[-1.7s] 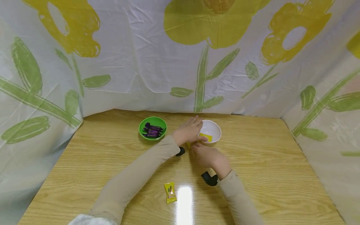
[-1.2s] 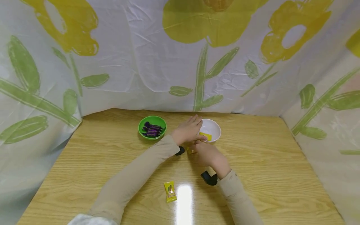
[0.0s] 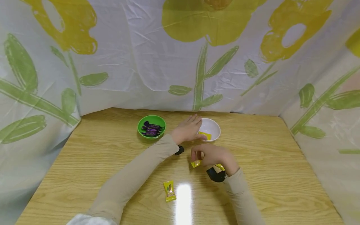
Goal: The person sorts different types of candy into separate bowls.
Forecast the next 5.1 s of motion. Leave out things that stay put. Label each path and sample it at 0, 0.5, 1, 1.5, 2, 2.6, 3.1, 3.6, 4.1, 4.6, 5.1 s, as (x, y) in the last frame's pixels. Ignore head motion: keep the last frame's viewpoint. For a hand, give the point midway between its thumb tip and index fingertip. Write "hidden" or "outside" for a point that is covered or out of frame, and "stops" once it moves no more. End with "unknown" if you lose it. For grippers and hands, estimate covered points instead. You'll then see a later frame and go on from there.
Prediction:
yellow wrapped candy: (196, 163) (211, 138) (208, 129) (204, 133) (206, 133) (205, 133) (205, 133) (205, 133) (205, 133) hidden hidden
yellow wrapped candy: (220, 167) (220, 167) (220, 167) (220, 167) (220, 167) (221, 166) (220, 163) (220, 145) (209, 126) (203, 127) (204, 128)
right hand: (195, 162) (209, 139) (207, 131) (203, 131) (205, 131) (216, 157) (219, 165) (218, 148) (206, 129) (202, 128) (201, 125)

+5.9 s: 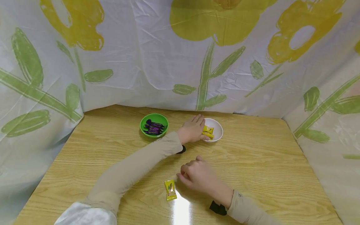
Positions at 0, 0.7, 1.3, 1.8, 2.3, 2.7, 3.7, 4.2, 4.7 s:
yellow wrapped candy: (170, 190) (166, 188) (173, 186) (202, 163) (221, 135) (212, 126) (209, 130) stops
right hand: (178, 175) (166, 191) (174, 186) (200, 165) (218, 138) (212, 128) (207, 131) (178, 169) (147, 187)

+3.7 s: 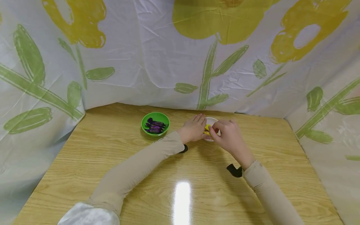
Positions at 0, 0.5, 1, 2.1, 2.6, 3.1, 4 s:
yellow wrapped candy: hidden hidden hidden (144, 190) (162, 194) (181, 180) (214, 127)
right hand: (208, 131) (179, 168) (148, 186) (144, 187) (161, 189) (181, 177) (213, 129)

